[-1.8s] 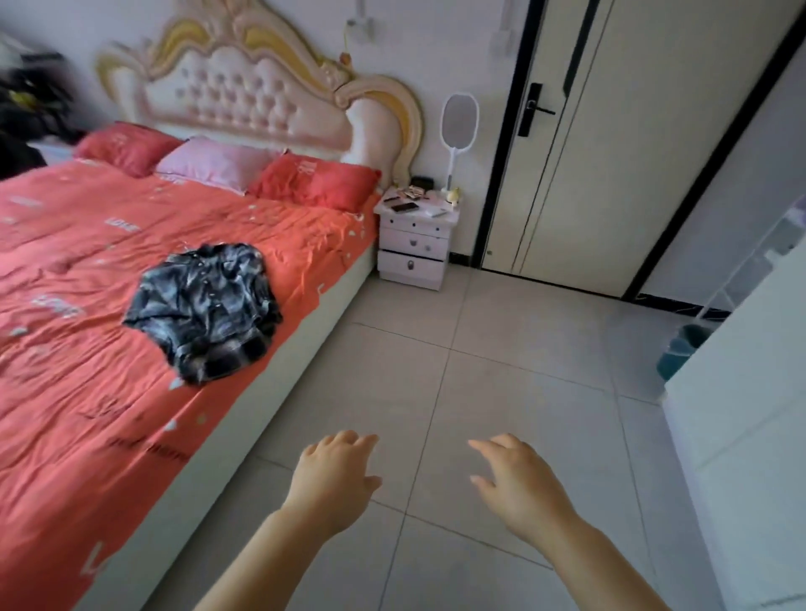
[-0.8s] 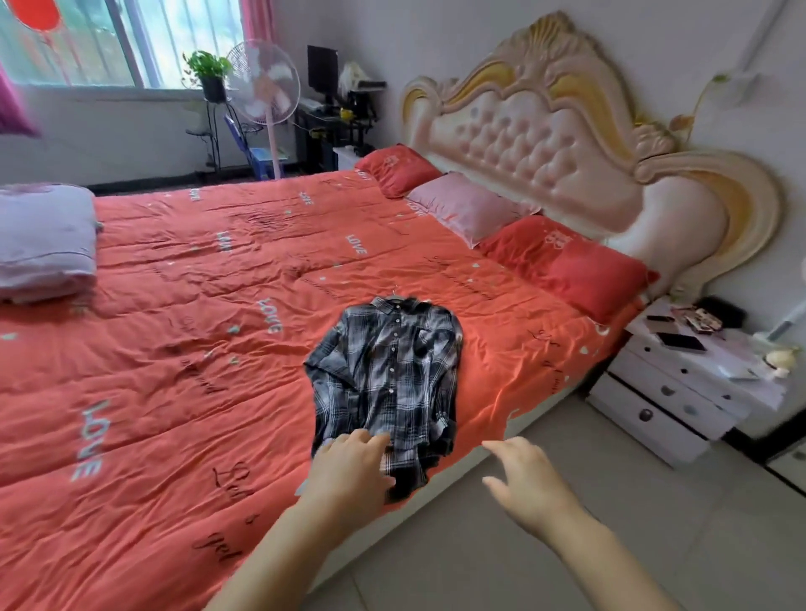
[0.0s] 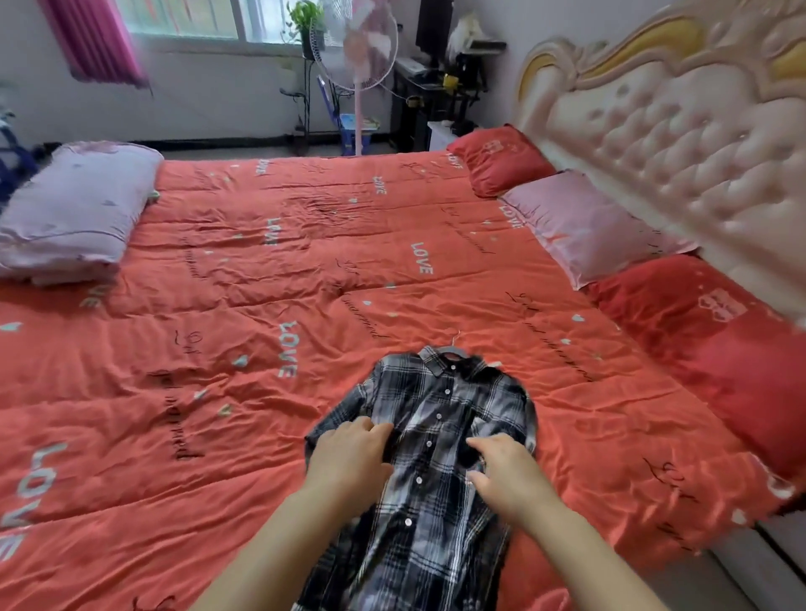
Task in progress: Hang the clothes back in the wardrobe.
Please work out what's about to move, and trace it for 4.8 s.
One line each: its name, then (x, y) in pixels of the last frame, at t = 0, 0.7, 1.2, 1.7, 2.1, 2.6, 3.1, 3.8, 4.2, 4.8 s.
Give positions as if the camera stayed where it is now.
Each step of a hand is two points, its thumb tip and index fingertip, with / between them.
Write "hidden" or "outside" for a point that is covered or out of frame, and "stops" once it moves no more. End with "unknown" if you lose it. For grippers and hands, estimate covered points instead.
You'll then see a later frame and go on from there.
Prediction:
black plaid shirt on a hanger: (422, 485) (435, 446) (436, 444) (432, 389) (386, 417) hidden hidden hidden hidden hidden
left hand: (398, 453)/(394, 410) (432, 362)/(428, 346) (426, 373)/(422, 357) (432, 310)/(425, 287) (354, 356)/(357, 311) unknown
right hand: (465, 466)/(465, 431) (456, 349)/(455, 339) (458, 347)/(454, 336) (447, 303)/(443, 285) (398, 338)/(382, 299) unknown

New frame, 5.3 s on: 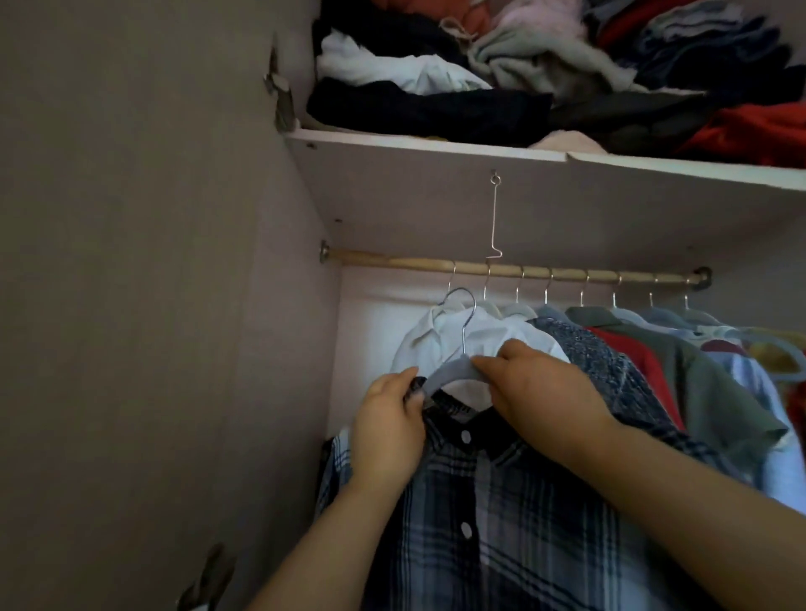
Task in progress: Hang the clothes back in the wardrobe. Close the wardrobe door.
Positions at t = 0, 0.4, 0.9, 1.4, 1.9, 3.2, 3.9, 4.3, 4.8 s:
black plaid shirt on a hanger: (479, 529) (449, 419) (432, 386) (424, 408) (435, 486) outside outside hidden hidden
white wardrobe door with gold scrollwork: (126, 302) (126, 302) (126, 302) (126, 302) (126, 302) (126, 302) (254, 328) (371, 335) (425, 402)
left hand: (418, 390)/(416, 359) (423, 349)/(421, 313) (404, 335)/(396, 305) (383, 368)/(369, 341) (411, 429)/(396, 405) unknown
right hand: (487, 374)/(469, 350) (469, 310)/(452, 306) (439, 302)/(428, 291) (416, 332)/(410, 324) (438, 436)/(427, 406) unknown

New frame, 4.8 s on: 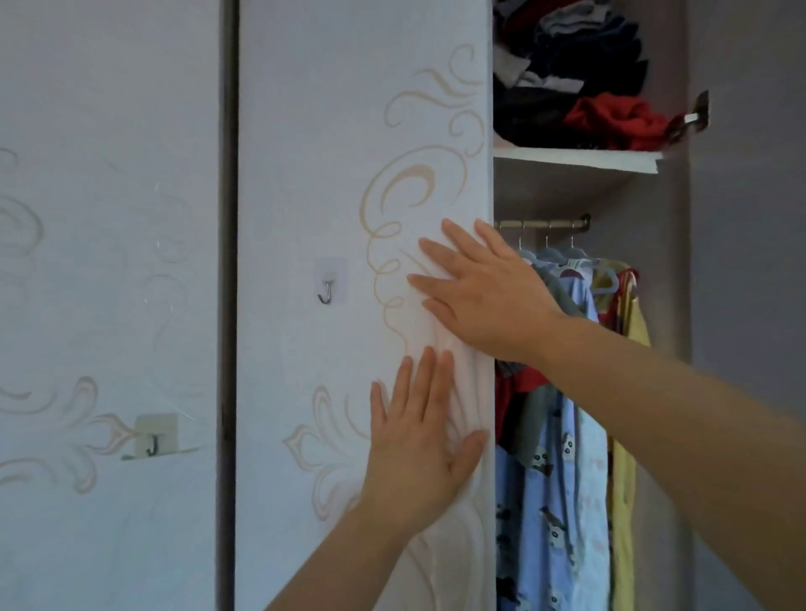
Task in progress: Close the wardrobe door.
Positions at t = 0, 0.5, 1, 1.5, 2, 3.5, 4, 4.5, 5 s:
white wardrobe door with gold scrollwork: (363, 315) (366, 306) (357, 303) (350, 311) (380, 297) stops
white wardrobe door with gold scrollwork: (753, 277) (753, 277) (753, 277) (753, 277) (753, 277) outside outside (605, 300) (543, 301)
left hand: (480, 419)/(442, 350) (496, 399)/(466, 348) (475, 398)/(466, 356) (465, 393)/(463, 353) (541, 378)/(539, 345) outside (659, 308)/(649, 282) (524, 321)/(519, 294) (494, 325)/(494, 301)
right hand: (423, 295)/(409, 271) (455, 303)/(444, 284) (456, 311)/(441, 287) (452, 314)/(442, 290) (555, 318)/(553, 291) outside (666, 405)/(681, 350) (512, 374)/(524, 343) (492, 368)/(503, 342)

